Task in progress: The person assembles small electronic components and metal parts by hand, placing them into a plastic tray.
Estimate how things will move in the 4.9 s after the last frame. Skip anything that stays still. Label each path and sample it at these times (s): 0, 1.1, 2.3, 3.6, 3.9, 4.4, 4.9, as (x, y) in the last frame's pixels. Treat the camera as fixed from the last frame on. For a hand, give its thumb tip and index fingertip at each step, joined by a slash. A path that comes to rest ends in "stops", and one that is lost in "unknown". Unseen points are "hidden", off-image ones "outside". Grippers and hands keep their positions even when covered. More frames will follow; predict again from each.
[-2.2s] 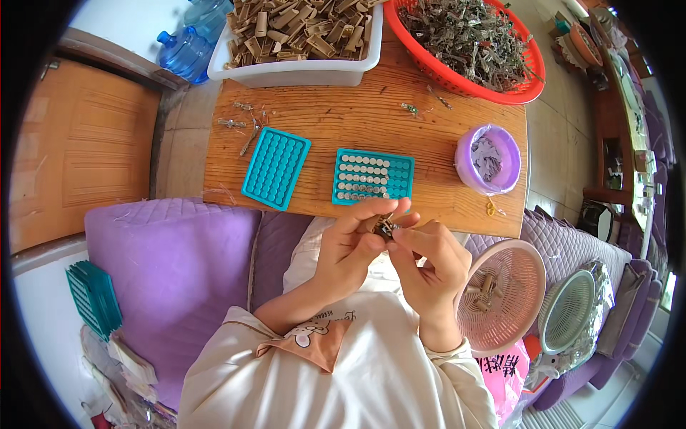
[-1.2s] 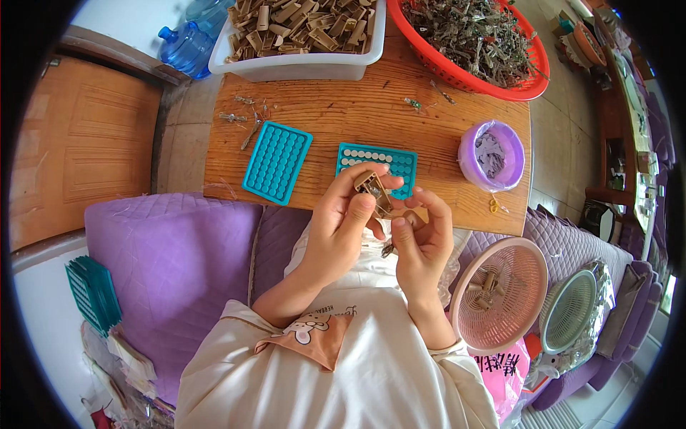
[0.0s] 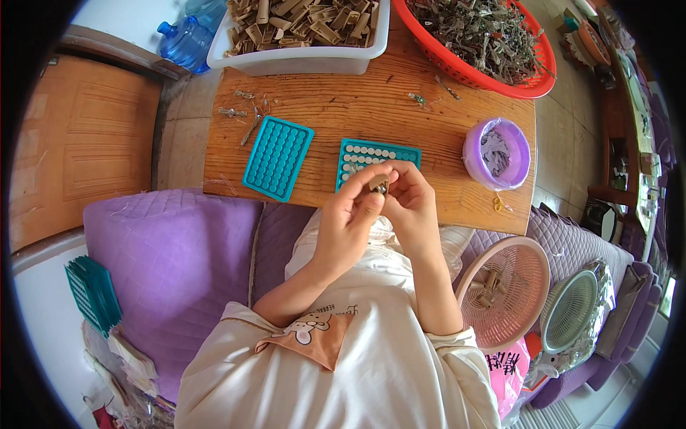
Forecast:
tan plastic casing half: (378, 186) (352, 192) (361, 203) (365, 196) (368, 197) (388, 203) (385, 203)
LED wire light assembly: (379, 190) (352, 191) hidden hidden hidden hidden hidden
silver button battery: hidden hidden hidden (391, 164) (389, 172) (396, 198) (389, 203)
left hand: (381, 193)/(386, 167) (348, 184)/(356, 170) (359, 193)/(371, 186) (366, 196)/(377, 188) (368, 197)/(378, 188) (389, 206)/(399, 193) (384, 208)/(393, 192)
right hand: (375, 196)/(378, 165) (399, 172)/(397, 160) (382, 210)/(378, 199) (398, 163)/(399, 150) (395, 173)/(397, 162) (399, 200)/(407, 200) (400, 207)/(404, 203)

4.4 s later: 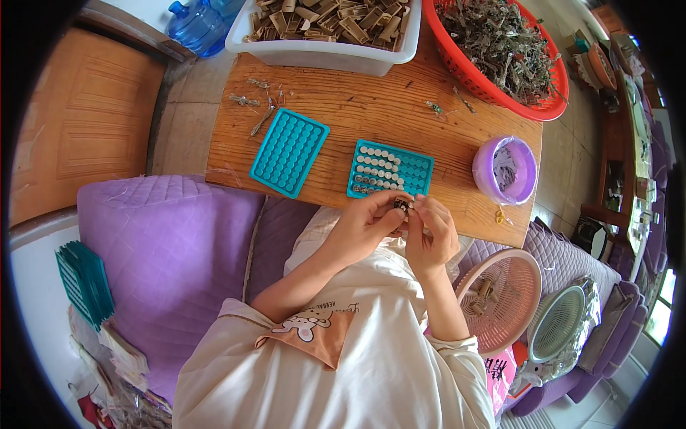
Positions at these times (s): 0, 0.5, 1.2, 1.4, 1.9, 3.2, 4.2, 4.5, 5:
tan plastic casing half: (401, 208) (398, 208) (392, 217) (392, 215) (376, 189) (376, 175) (366, 175) (354, 175) (383, 188)
LED wire light assembly: hidden hidden hidden hidden hidden (374, 142) (398, 167) (385, 172) (403, 171)
tan plastic casing cover: hidden hidden hidden hidden hidden (392, 176) (370, 175) (355, 175) (385, 188)
silver button battery: (411, 205) (401, 208) (390, 196) (387, 192) (377, 183) hidden hidden hidden hidden
left hand: (402, 212)/(412, 199) (397, 213)/(406, 198) (393, 217)/(405, 205) (392, 213)/(404, 195) (368, 178)/(382, 162) (386, 191)/(382, 151) (348, 172)/(379, 161) (334, 164)/(366, 159) (370, 178)/(394, 171)
right hand: (413, 206)/(423, 208) (413, 214)/(419, 211) (368, 54)/(358, 46) (348, 36)/(348, 37) (348, 38)/(345, 38) (391, 189)/(396, 168) (399, 212)/(394, 200) (508, 172)/(515, 161) (527, 170)/(524, 161)

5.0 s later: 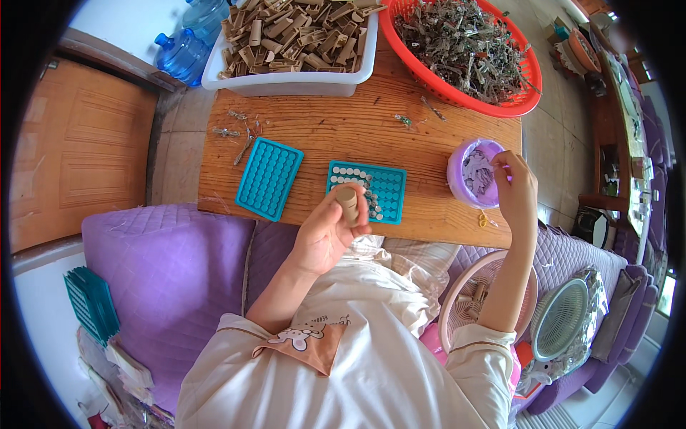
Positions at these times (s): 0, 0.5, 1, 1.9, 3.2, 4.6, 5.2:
tan plastic casing half: (348, 206) (380, 222) (386, 234) (403, 254) hidden hidden hidden
LED wire light assembly: (366, 188) (380, 257) (376, 276) (383, 283) hidden hidden hidden
tan plastic casing cover: (349, 206) (381, 222) (387, 234) (404, 254) hidden hidden hidden
tan plastic casing half: hidden hidden hidden hidden (309, 28) (364, 174) (348, 194)
LED wire light assembly: hidden hidden hidden hidden (294, 144) (349, 191) (338, 236)
small insulating pull tab: (496, 166) (401, 207) (399, 220) hidden hidden hidden hidden
left hand: (333, 198)/(359, 189) (359, 203)/(388, 203) (370, 210)/(399, 210) (397, 232)/(412, 237) (290, 143)/(277, 130) (344, 187)/(338, 176) (340, 186)/(337, 160)
right hand: (502, 170)/(497, 161) (419, 208)/(412, 199) (410, 220)/(417, 208) (417, 243)/(406, 226) (306, 34)/(306, 24) (374, 183)/(367, 167) (359, 206)/(361, 185)

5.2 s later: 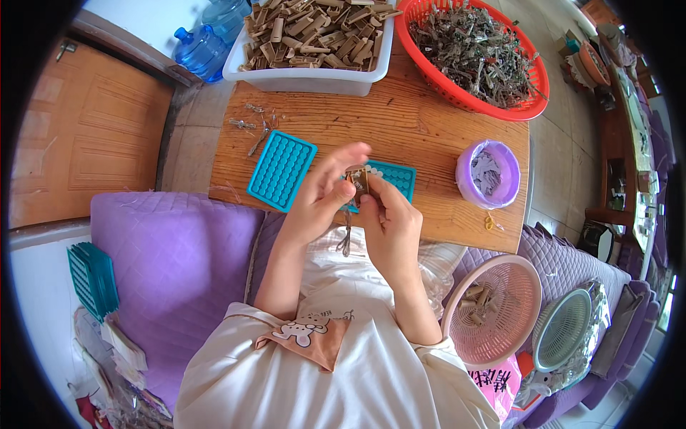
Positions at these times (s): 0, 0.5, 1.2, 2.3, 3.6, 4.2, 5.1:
tan plastic casing half: (359, 183) (364, 199) (357, 185) (356, 185) (343, 213) (369, 254) (366, 243)
LED wire light assembly: (347, 223) (360, 242) (369, 246) (358, 189) (343, 213) hidden hidden
left hand: (352, 173)/(351, 151) (362, 213)/(382, 188) (360, 187)/(374, 176) (359, 191)/(362, 171) (342, 206)/(351, 193) (373, 246)/(384, 240) (367, 242)/(379, 236)
right hand: (369, 196)/(372, 175) (377, 192)/(355, 200) (359, 206)/(352, 189) (361, 199)/(367, 169) (395, 196)/(399, 183) (387, 246)/(387, 235) (403, 206)/(403, 191)

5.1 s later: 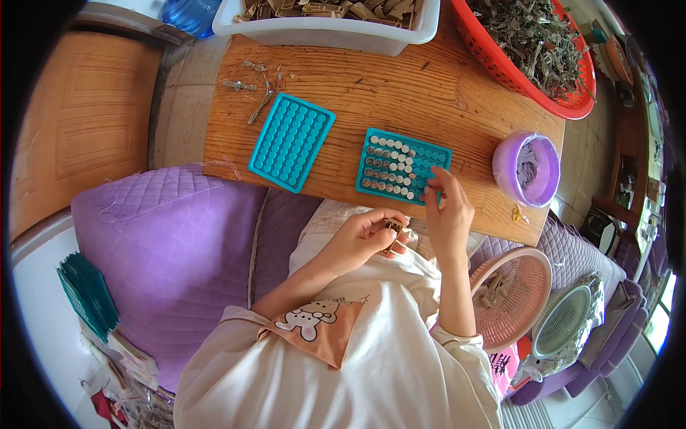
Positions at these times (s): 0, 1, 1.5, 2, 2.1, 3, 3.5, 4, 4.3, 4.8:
tan plastic casing half: (391, 233) (398, 248) (402, 245) (391, 245) (394, 242) (409, 255) (379, 227) (380, 245) (383, 250) (373, 231)
silver button battery: hidden (423, 197) (423, 197) (424, 195) (424, 203) (414, 255) hidden hidden hidden hidden
left hand: (393, 233)/(405, 224) (402, 245)/(412, 230) (402, 253)/(415, 240) (395, 245)/(408, 239) (397, 241)/(409, 233) (406, 263)/(416, 249) (384, 231)/(394, 223) (386, 253)/(396, 239) (388, 264)/(399, 246) (368, 229)/(385, 214)
right hand: (433, 191)/(436, 174) (410, 245)/(414, 243) (409, 247)/(412, 222) (428, 201)/(429, 192) (428, 206)/(432, 199) (419, 260)/(419, 240) (397, 45)/(393, 30) outside outside (427, 9)/(428, 9)

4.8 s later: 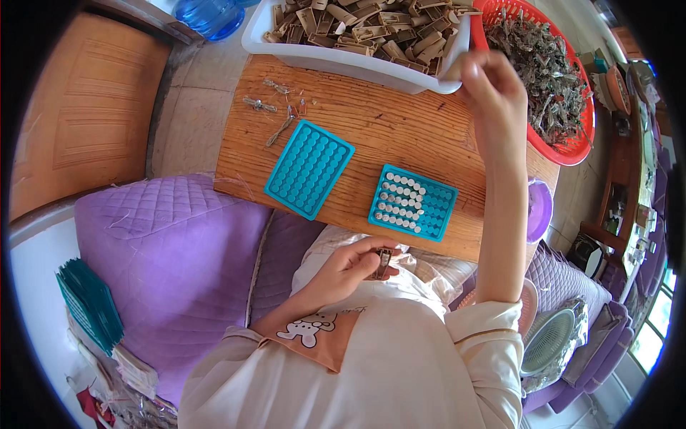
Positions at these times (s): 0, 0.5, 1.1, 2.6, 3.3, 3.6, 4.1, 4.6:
tan plastic casing half: (383, 262) (385, 253) (384, 246) (395, 273) (413, 284) (413, 260) (409, 255) (417, 245)
LED wire light assembly: hidden hidden hidden (390, 248) (408, 236) (417, 230) (414, 223) (417, 220)
tan plastic casing cover: (454, 69) (442, 138) (447, 212) (399, 271) (413, 283) (414, 260) (410, 255) (418, 245)
left hand: (379, 260)/(394, 247) (381, 245)/(393, 234) (380, 244)/(384, 220) (404, 288)/(405, 260) (409, 290)/(428, 277) (396, 256)/(417, 242) (393, 243)/(414, 234) (401, 230)/(424, 236)
right hand: (464, 68)/(463, 65) (431, 136)/(442, 144) (442, 220)/(450, 201) (383, 283)/(392, 272) (405, 300)/(404, 300) (497, 250)/(498, 241) (523, 202)/(523, 198) (505, 236)/(499, 230)

